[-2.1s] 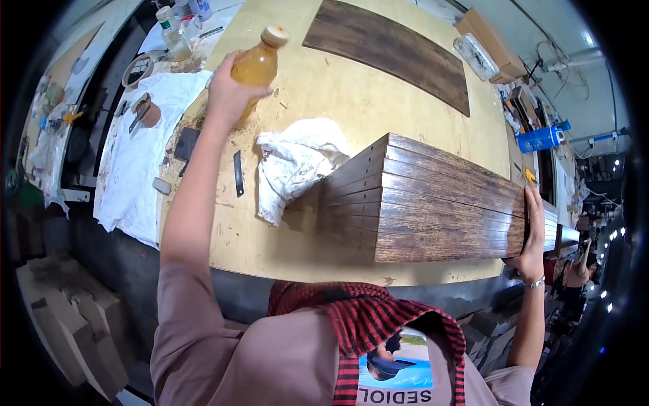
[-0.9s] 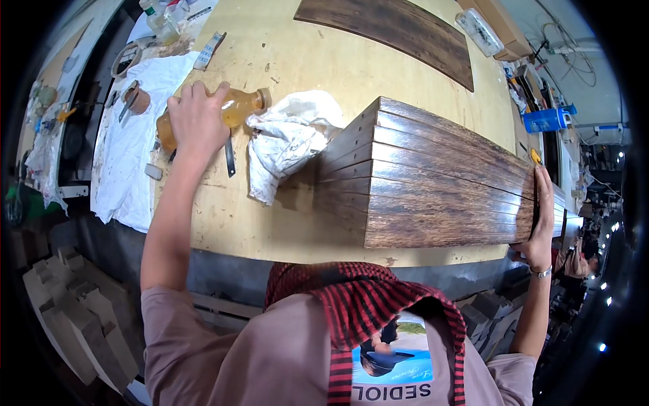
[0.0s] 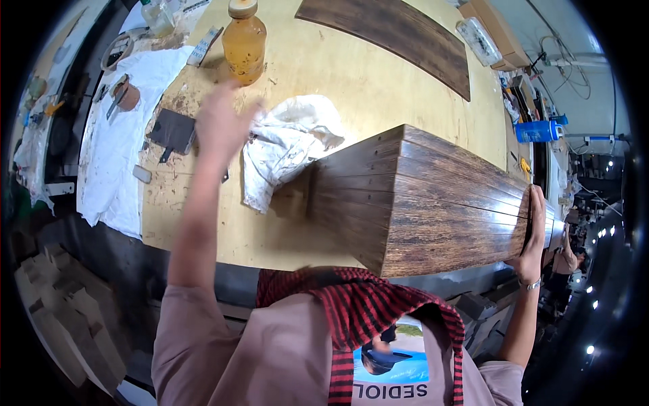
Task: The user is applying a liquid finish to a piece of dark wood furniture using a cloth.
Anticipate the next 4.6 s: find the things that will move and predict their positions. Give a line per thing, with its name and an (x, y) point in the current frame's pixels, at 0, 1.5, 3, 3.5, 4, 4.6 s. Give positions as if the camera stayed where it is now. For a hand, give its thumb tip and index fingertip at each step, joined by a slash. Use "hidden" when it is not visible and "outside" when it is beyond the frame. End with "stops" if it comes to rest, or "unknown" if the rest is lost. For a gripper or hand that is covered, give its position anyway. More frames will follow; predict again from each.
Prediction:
stained white cloth: (287, 144) (314, 151) (428, 153) (349, 176) (347, 171) (361, 176)
stack of dark wood boards: (436, 203) (484, 192) (469, 196) (436, 181) (435, 181) (440, 178)
left hand: (253, 99)/(234, 79) (351, 212)/(382, 195) (380, 149)/(409, 130) (367, 129)/(358, 118) (351, 122)/(346, 116) (331, 165)/(363, 127)
right hand: (500, 246)/(533, 188) (508, 236)/(538, 184) (503, 236)/(531, 177) (501, 236)/(526, 178) (505, 231)/(526, 177) (502, 237)/(528, 176)

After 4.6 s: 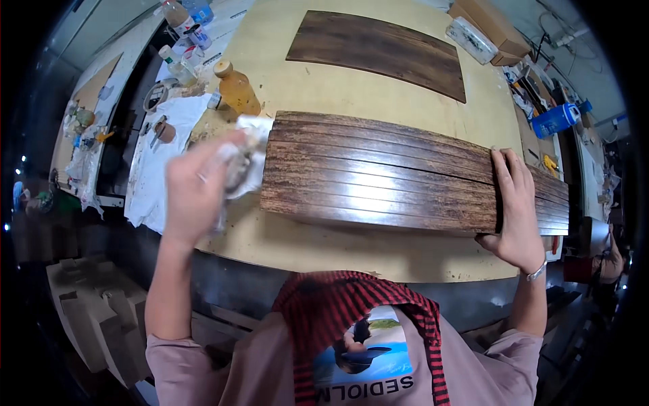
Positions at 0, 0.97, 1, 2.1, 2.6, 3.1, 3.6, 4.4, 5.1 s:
stained white cloth: (246, 157) (274, 189) (274, 186) (262, 191) (266, 189) (272, 188) (274, 191) (268, 197) (278, 195)
stack of dark wood boards: (396, 173) (407, 178) (408, 177) (406, 183) (407, 182) (415, 185) (399, 187) (399, 184) (392, 187)
left hand: (238, 155)/(260, 132) (299, 188)/(303, 167) (298, 193)/(301, 171) (296, 202)/(298, 188) (299, 208)/(301, 192) (300, 210)/(305, 190) (303, 211)/(307, 196) (302, 231)/(298, 200) (292, 212)/(296, 192)
right hand: (487, 231)/(498, 152) (437, 245)/(470, 128) (437, 244)/(471, 126) (437, 245)/(470, 123) (433, 241)/(466, 124) (435, 249)/(476, 128) (434, 245)/(474, 125) (434, 243)/(472, 124) (432, 237)/(467, 123)

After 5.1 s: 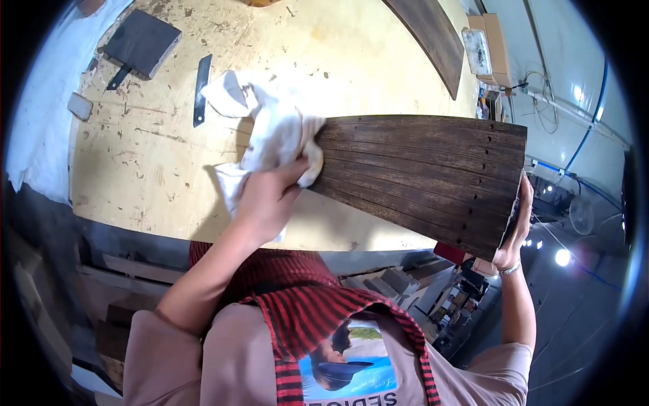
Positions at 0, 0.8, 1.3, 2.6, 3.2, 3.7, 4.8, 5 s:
plastic bottle of amber liquid: (262, 2) (262, 2) (262, 2) (262, 2) (262, 2) (262, 2) outside (321, 3)
stained white cloth: (272, 137) (265, 138) (312, 134) (303, 127) (282, 176) (312, 125) (345, 76) (345, 76)
stack of dark wood boards: (431, 178) (435, 176) (446, 175) (426, 207) (423, 208) (441, 198) (471, 241) (472, 241)
left hand: (296, 170)/(307, 142) (300, 191)/(303, 163) (329, 220)/(347, 195) (318, 173)/(339, 143) (279, 216)/(290, 196) (311, 165)/(333, 144) outside (285, 13)/outside
right hand: (481, 249)/(524, 176) (486, 255)/(524, 173) (474, 251)/(519, 175) (473, 281)/(515, 199) (476, 279)/(516, 197) (461, 255)/(511, 188) (456, 271)/(507, 209) (457, 272)/(506, 209)

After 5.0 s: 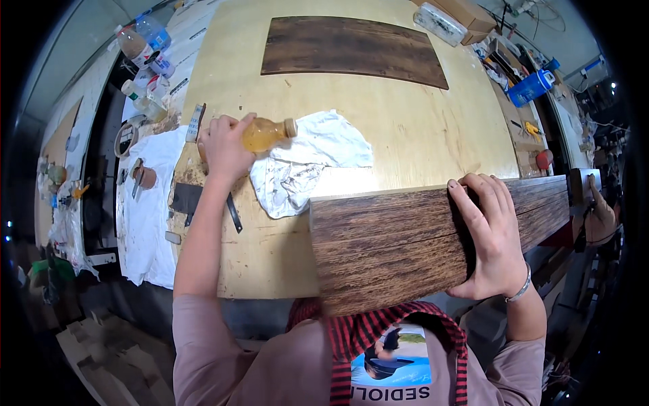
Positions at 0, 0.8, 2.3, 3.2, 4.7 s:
plastic bottle of amber liquid: (253, 136) (261, 131) (208, 124) stops
stained white cloth: (309, 162) (309, 162) (310, 132) (541, 144) (512, 176)
stack of dark wood boards: (421, 242) (418, 235) (449, 221) (512, 201) (522, 192)
left hand: (250, 147)/(251, 120) (251, 135)/(262, 113) (301, 116)/(304, 108) (418, 259)/(433, 139) (538, 234)/(542, 168)
right hand: (447, 276)/(453, 185) (440, 269)/(449, 175) (454, 237)/(471, 147) (538, 150)/(527, 151) (530, 199)/(518, 182)

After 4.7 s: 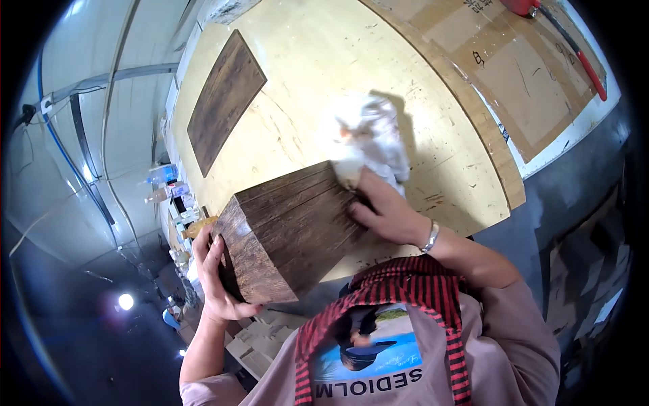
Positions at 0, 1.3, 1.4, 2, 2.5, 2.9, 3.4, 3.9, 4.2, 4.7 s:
stained white cloth: (367, 140) (417, 151) (414, 156) (321, 162) (374, 134) (357, 134) (396, 172) (403, 174) (400, 166) (364, 152)
stack of dark wood boards: (284, 233) (284, 216) (279, 225) (247, 277) (279, 221) (277, 224) (284, 217) (278, 217) (276, 220) (205, 281)
left hand: (268, 307)/(217, 239) (255, 304)/(197, 226) unknown
right hand: (334, 223)/(329, 182) (376, 224)/(365, 213) (366, 231)/(357, 223) (282, 251)/(249, 212) (309, 175)/(301, 161) (322, 165)/(308, 142) (387, 205)/(381, 190) (401, 208)/(389, 205) (401, 230)/(396, 225) (302, 273)/(285, 211)

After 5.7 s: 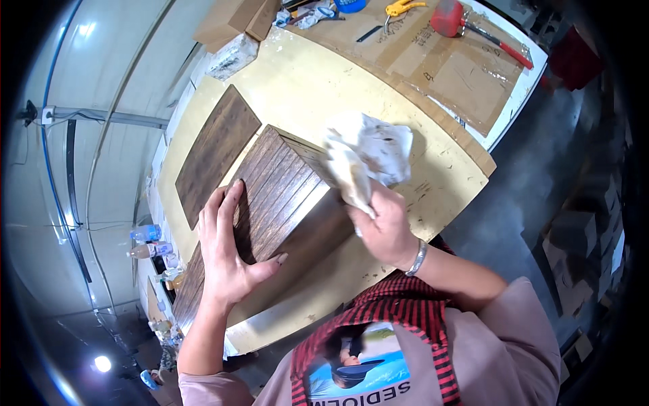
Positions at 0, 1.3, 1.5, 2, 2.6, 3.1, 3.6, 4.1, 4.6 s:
stained white cloth: (365, 155) (362, 132) (361, 134) (342, 154) (343, 126) (177, 230) (178, 266) (236, 218) (234, 240)
stack of dark wood boards: (279, 218) (298, 214) (294, 218) (290, 217) (284, 216) (227, 274) (241, 268) (271, 264) (251, 251)
left hand: (279, 262)/(236, 187) (279, 286)/(230, 210) (278, 297)/(219, 213) (269, 302)/(215, 230) (289, 280)/(239, 206) (264, 286)/(222, 233) (241, 308)/(206, 268) (234, 227)/(233, 199) (214, 242)/(212, 234)
right hand: (343, 209)/(339, 181) (356, 168)/(344, 169) (372, 156)/(358, 164) (330, 211)/(312, 179) (339, 130)/(331, 125) (159, 240)/(160, 222) (306, 108)/(301, 91) (306, 135)/(310, 111) (294, 142)/(302, 125)

